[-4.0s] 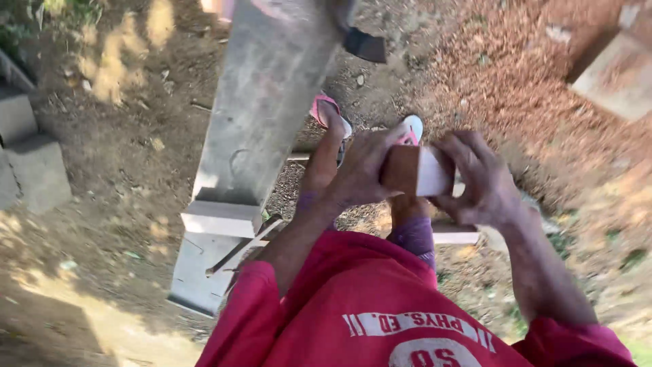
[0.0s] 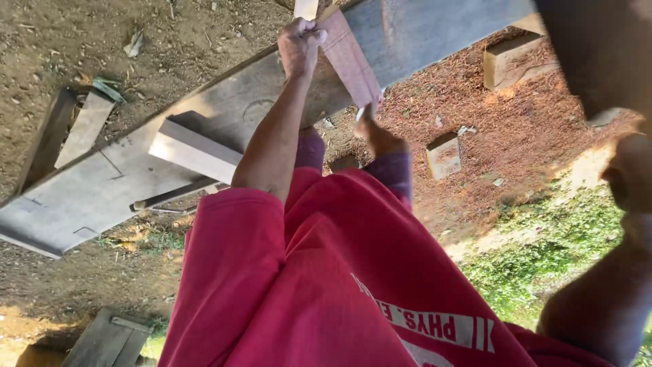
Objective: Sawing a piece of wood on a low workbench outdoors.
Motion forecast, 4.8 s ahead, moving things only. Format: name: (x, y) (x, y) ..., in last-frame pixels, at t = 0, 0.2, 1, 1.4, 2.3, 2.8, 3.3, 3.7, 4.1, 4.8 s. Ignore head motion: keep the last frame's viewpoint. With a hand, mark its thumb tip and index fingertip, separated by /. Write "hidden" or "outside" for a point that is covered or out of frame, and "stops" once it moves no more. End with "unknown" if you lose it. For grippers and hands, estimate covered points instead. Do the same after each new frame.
reddish wooden block: (349, 59) (346, 60) (339, 65) (341, 65) (351, 66) (345, 62) (344, 66) (336, 63) (343, 62) (335, 63)
hand saw with dark wooden handle: (601, 56) (521, 51) (358, 48) (368, 45) (424, 11) (425, 7) (408, 20) (417, 14) (403, 23) (357, 44)
left hand: (317, 33)/(314, 32) (311, 31)/(309, 27) (309, 30)/(309, 30) (313, 24)/(310, 26) (357, 84)/(325, 43) (349, 82)/(330, 29) (321, 51)/(326, 29) (358, 67)/(293, 36) (351, 53)/(299, 39) (316, 26)/(311, 30)
right hand: (593, 161)/(602, 162) (539, 130)/(539, 131) (379, 85)/(378, 90) (393, 74)/(384, 93) (457, 55)/(440, 73) (458, 47)/(438, 64) (432, 56)/(415, 67) (438, 54)/(420, 65) (429, 64)/(415, 71) (375, 97)/(373, 86)

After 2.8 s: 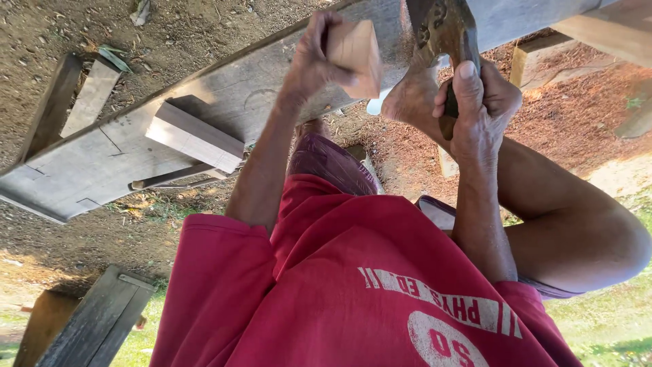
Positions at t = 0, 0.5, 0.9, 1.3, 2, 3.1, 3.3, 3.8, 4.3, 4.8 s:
hand saw with dark wooden handle: (438, 18) (418, 30) (427, 26) (413, 32) (361, 51) (368, 79) (376, 75) (377, 85) (397, 154) (401, 168)
left hand: (357, 80)/(342, 20) (334, 38)/(341, 14) (371, 60)/(304, 21) (365, 44)/(311, 24) (330, 10)/(324, 15) (339, 20)/(333, 19) (329, 26)/(331, 28) (326, 17)/(331, 23) stops
right hand: (468, 68)/(448, 78) (440, 72)/(423, 78) (446, 72)/(428, 77) (436, 80)/(422, 83) (375, 109)/(377, 93) (386, 130)/(383, 127) (397, 118)/(390, 112) (390, 134)/(396, 131) (408, 206)/(419, 185) (419, 226)/(418, 203)

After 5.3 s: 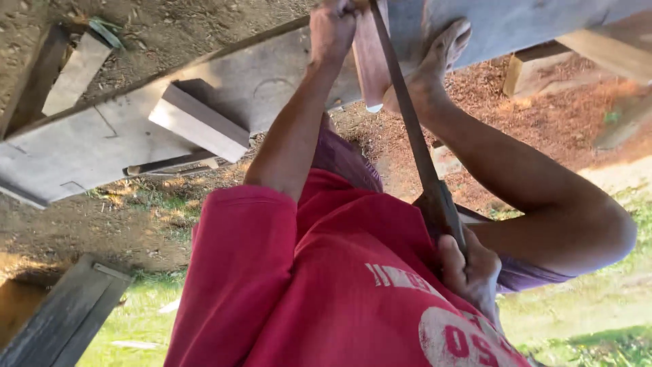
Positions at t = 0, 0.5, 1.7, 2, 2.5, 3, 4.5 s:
reddish wooden block: (371, 53) (370, 57) (370, 55) (363, 62) (363, 42) (361, 41) (371, 60)
hand saw with dark wooden handle: (429, 175) (421, 168) (411, 134) (390, 69) (392, 39) (386, 10) (392, 67)
right hand: (443, 229)/(441, 211) (437, 227)/(434, 204) (422, 188)/(430, 171) (408, 126)/(410, 114) (390, 99)/(389, 97) (386, 72)/(389, 83) (397, 106)/(397, 105)

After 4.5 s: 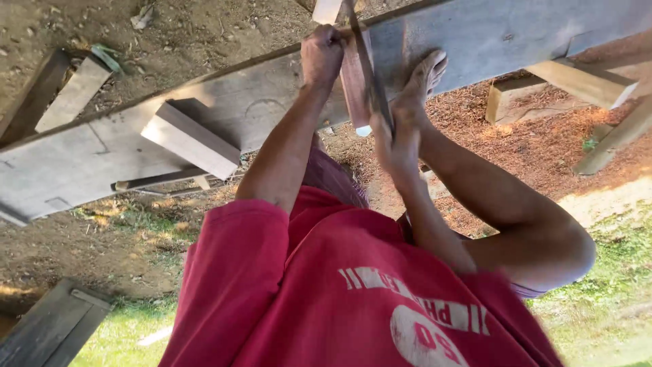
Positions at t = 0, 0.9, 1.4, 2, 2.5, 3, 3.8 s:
hand saw with dark wooden handle: (373, 84) (392, 176) (387, 141) (423, 76) (486, 77) (463, 76) (403, 75)
left hand: (339, 37)/(341, 35) (337, 41)/(339, 40) (331, 47)/(330, 46) (347, 62)/(315, 13) (369, 96)/(356, 43) (357, 55)/(322, 3) (347, 53)/(334, 26)
right hand: (379, 119)/(380, 119) (390, 204)/(390, 187) (397, 195)/(393, 179) (457, 152)/(444, 156) (506, 147)/(477, 151) (482, 140)/(477, 115) (426, 127)/(415, 114)

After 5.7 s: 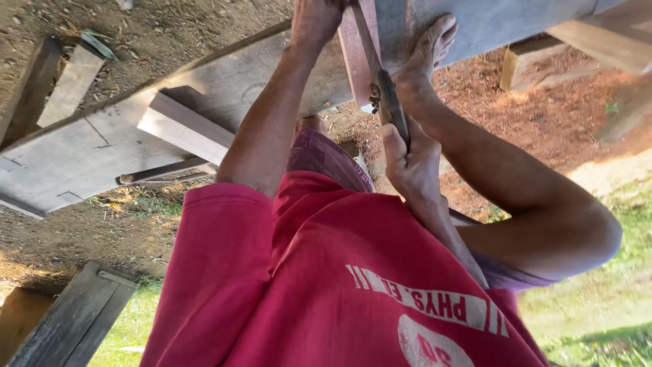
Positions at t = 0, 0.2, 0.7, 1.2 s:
hand saw with dark wooden handle: (379, 73) (382, 73) (358, 41) (360, 42)
left hand: outside (339, 1)/(332, 1) (326, 2)/(330, 4) (319, 1)/(325, 6)
right hand: (389, 131)/(389, 126) (394, 139)/(392, 139) (372, 95)/(368, 100) (376, 107)/(374, 109)

